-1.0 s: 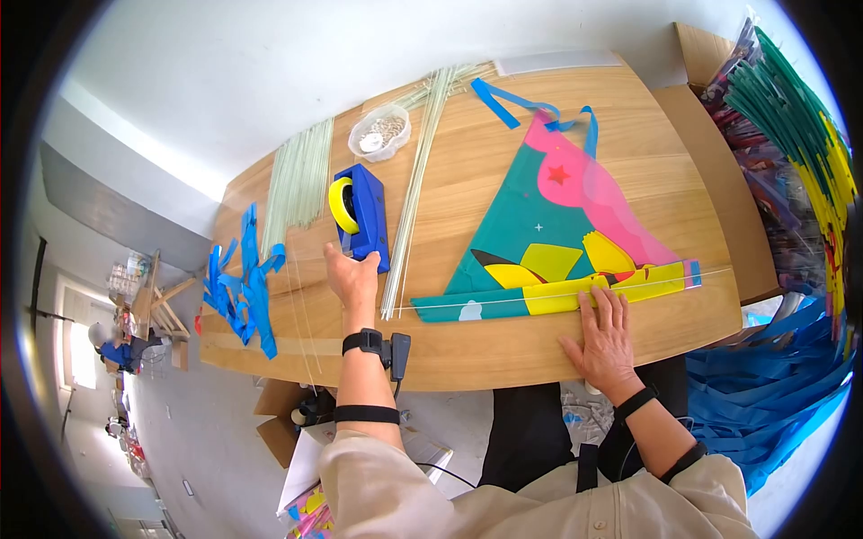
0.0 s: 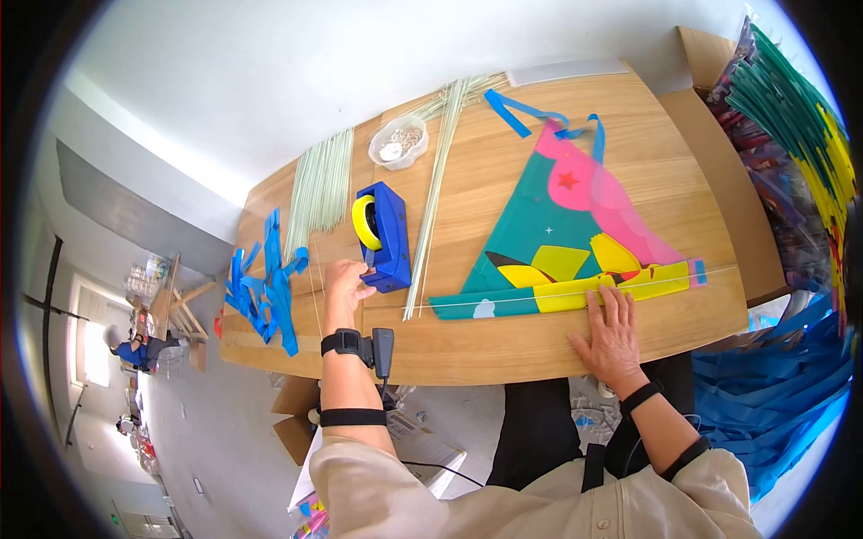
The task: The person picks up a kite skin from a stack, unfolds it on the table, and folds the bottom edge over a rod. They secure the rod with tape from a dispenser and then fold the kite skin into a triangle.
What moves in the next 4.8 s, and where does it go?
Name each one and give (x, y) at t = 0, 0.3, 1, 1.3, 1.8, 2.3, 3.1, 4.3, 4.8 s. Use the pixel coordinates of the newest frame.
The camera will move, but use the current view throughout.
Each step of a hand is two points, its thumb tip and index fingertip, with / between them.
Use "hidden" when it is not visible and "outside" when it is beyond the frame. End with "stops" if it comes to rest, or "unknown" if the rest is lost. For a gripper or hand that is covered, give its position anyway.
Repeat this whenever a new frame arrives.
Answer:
teal, pink and yellow kite skin with rod: (569, 237) (569, 237) (569, 237) (569, 237) (569, 237) (569, 237) (569, 237) (576, 238) (584, 272)
strip of clear tape: hidden hidden (365, 273) (365, 274) (363, 281) (364, 278) (536, 282) hidden hidden
left hand: (364, 267)/(364, 263) (363, 265)/(363, 265) (364, 278)/(361, 282) (363, 279)/(360, 283) (355, 291)/(358, 296) (359, 280)/(361, 286) (540, 293)/(531, 272) (562, 296)/(536, 276) (503, 299)/(483, 288)

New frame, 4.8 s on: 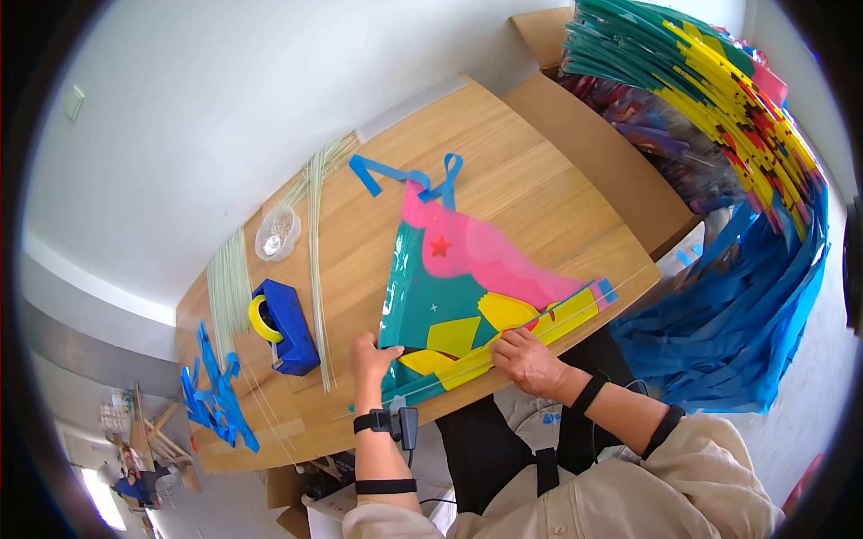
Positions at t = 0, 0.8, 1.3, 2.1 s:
teal, pink and yellow kite skin with rod: (462, 299) (490, 314) (492, 313) (505, 306)
left hand: (397, 349)/(378, 346) (404, 380)/(404, 378) (403, 381)/(406, 377) (549, 282)/(531, 266)
right hand: (505, 369)/(501, 361) (541, 340)/(537, 338) (546, 328)/(542, 290) (547, 328)/(546, 288)

